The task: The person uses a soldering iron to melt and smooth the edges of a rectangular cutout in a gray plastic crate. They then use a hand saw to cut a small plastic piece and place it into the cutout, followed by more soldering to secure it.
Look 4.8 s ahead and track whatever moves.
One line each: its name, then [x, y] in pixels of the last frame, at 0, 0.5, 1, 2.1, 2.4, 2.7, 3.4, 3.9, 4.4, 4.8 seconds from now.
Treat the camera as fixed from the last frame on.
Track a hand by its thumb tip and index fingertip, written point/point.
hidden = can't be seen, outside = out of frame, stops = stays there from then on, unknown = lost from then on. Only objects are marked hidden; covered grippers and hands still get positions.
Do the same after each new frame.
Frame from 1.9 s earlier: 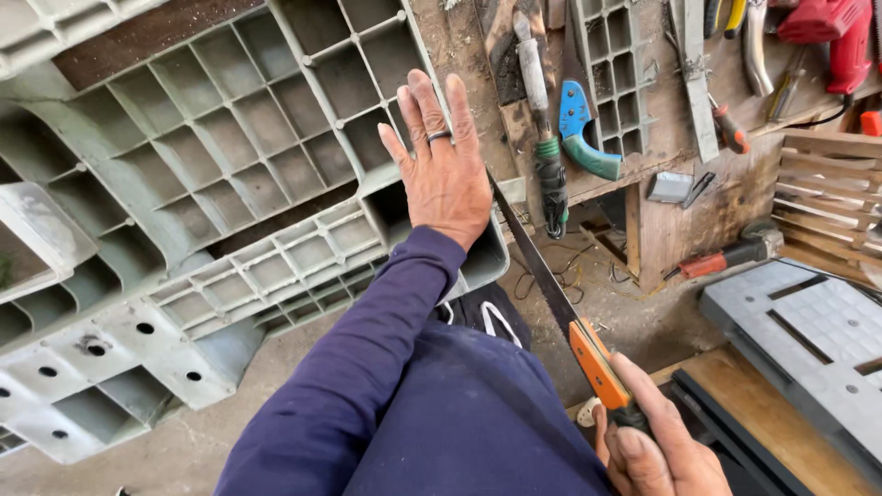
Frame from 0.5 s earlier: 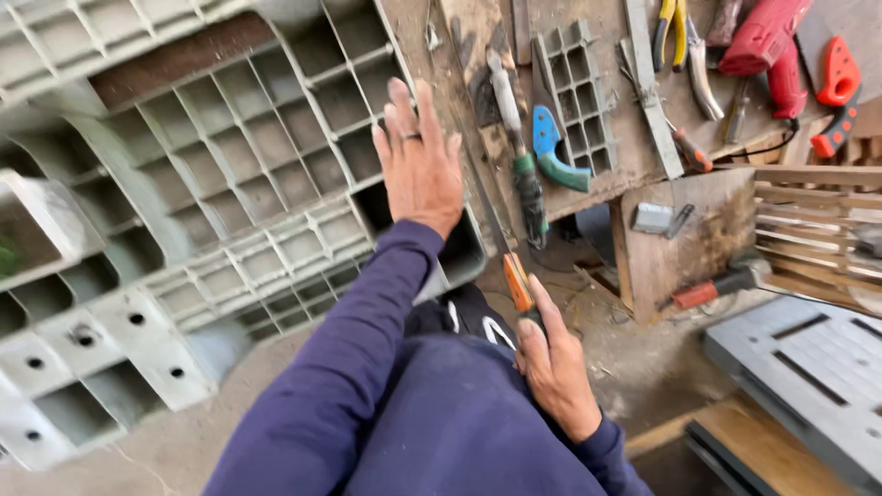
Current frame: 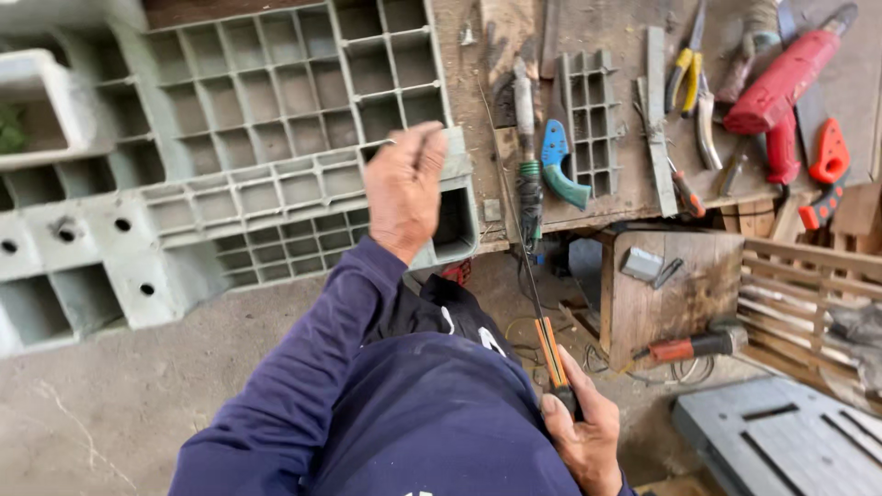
hand saw with orange and black handle: [539, 311] [535, 364] [529, 378] [592, 350] [639, 340] [682, 302] [690, 370] [585, 348] [620, 214] [682, 110]
left hand: [441, 139]/[439, 137] [403, 292]/[436, 294] [461, 275]/[486, 292] [592, 217]/[593, 257] [589, 213]/[592, 244] [594, 206]/[603, 226] [620, 190]/[644, 239] [598, 199]/[601, 212] [533, 332]/[539, 308] [460, 231]/[451, 203]
right hand: [550, 396]/[566, 353] [606, 427]/[569, 391] [570, 452]/[546, 398] [570, 433]/[591, 366] [647, 435]/[634, 353] [710, 359]/[672, 307] [643, 446]/[700, 383] [546, 421]/[577, 372] [568, 281]/[596, 258] [651, 179]/[667, 149]

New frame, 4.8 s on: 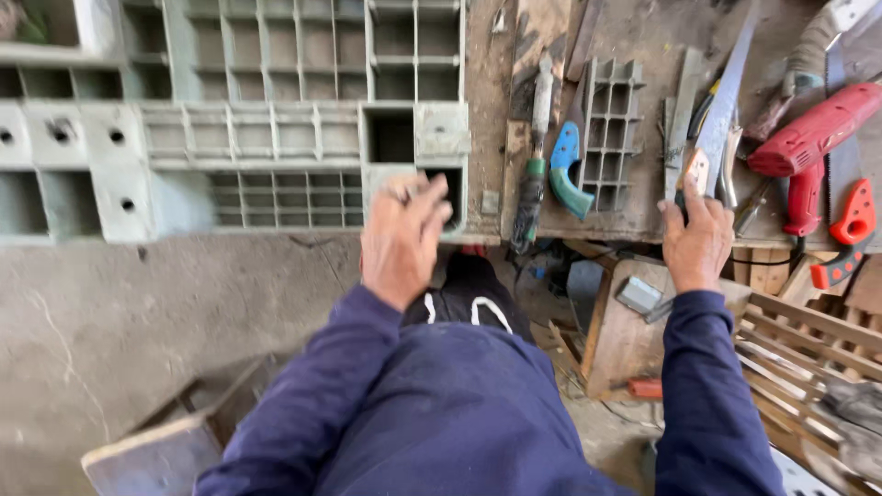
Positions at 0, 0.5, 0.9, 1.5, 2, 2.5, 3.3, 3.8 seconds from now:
hand saw with orange and black handle: [708, 141] [682, 147] [682, 147] [682, 147] [682, 147] [682, 147] hidden hidden
soldering iron with green and black handle: [536, 154] [536, 154] [536, 154] [536, 154] [536, 154] [536, 156] [408, 302] [163, 342]
small gray plastic piece: [444, 142] [443, 148] [401, 211] [291, 267] [279, 271] [369, 291] [29, 158] [76, 140]
left hand: [446, 210]/[443, 179] [451, 154]/[430, 141] [406, 221]/[416, 214] [277, 276]/[290, 272] [282, 290]/[294, 279] [372, 305]/[379, 299] [43, 169]/[47, 162] [82, 150]/[89, 144]
right hand: [662, 205]/[684, 177] [538, 209]/[542, 194] [433, 206]/[422, 172] [313, 230]/[304, 252] [408, 255]/[393, 284] [518, 184]/[554, 176] [392, 321]/[417, 307] [164, 380]/[182, 357]

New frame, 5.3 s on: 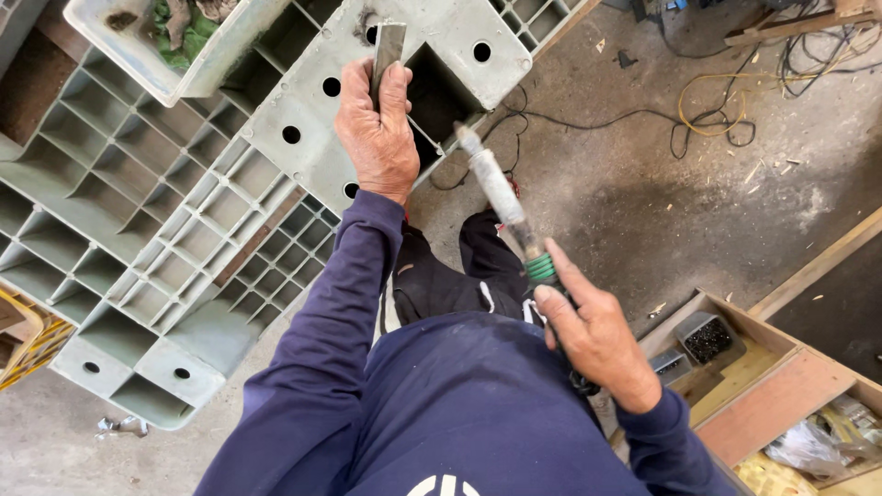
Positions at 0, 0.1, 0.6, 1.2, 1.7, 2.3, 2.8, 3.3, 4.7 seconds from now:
soldering iron with green and black handle: [529, 245] [547, 233] [555, 231] [564, 220] [555, 214] [564, 207] [589, 215] [529, 253] [529, 250]
small gray plastic piece: [389, 52] [388, 52] [390, 51] [390, 48] [387, 48] [445, 114] [419, 96] [427, 94] [445, 116]
left hand: [396, 67]/[394, 64] [395, 67]/[395, 66] [398, 67]/[396, 67] [400, 64]/[398, 64] [397, 66]/[395, 67] [445, 128]/[434, 120] [422, 112]/[414, 98] [423, 116]/[417, 92] [436, 132]/[431, 117]
right hand: [541, 296]/[547, 243] [559, 283]/[565, 229] [571, 278]/[571, 227] [578, 271]/[592, 209] [564, 256]/[577, 201] [574, 250]/[584, 190] [578, 259]/[611, 208] [550, 302]/[546, 252] [543, 291]/[539, 239]

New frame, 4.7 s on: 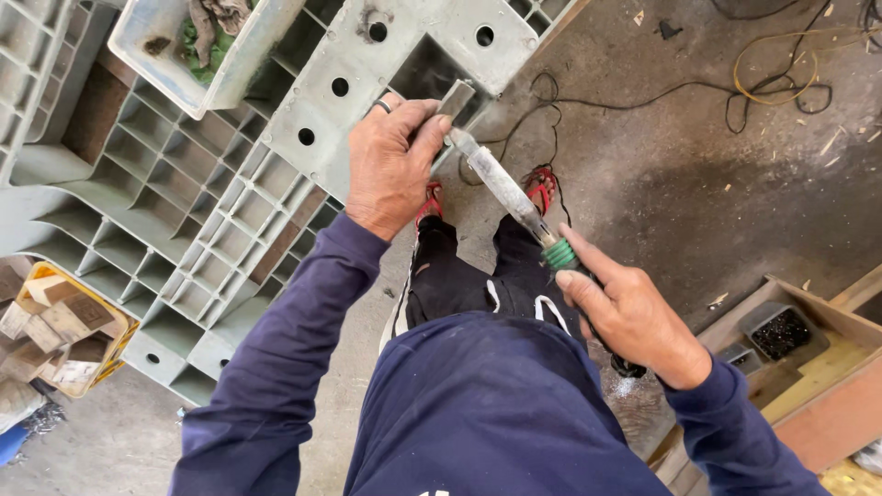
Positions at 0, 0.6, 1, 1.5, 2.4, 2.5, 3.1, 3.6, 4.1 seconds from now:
soldering iron with green and black handle: [543, 236] [537, 238] [566, 230] [554, 258] [563, 248] [565, 247] [564, 248] [566, 239] [569, 227]
small gray plastic piece: [452, 105] [454, 114] [468, 114] [471, 115] [464, 112] [462, 111] [464, 112] [463, 121] [471, 125]
left hand: [444, 121]/[438, 108] [444, 130]/[440, 116] [458, 131]/[451, 122] [462, 127]/[453, 122] [456, 126]/[439, 124] [451, 129]/[435, 125] [463, 123]/[438, 125] [462, 134]/[446, 131] [466, 142]/[462, 127]
right hand: [563, 279]/[560, 225] [552, 281]/[556, 227] [577, 276]/[578, 226] [555, 303]/[562, 257] [556, 295]/[563, 254] [556, 291]/[556, 258] [553, 290]/[554, 260] [560, 287]/[564, 249] [578, 274]/[588, 217]

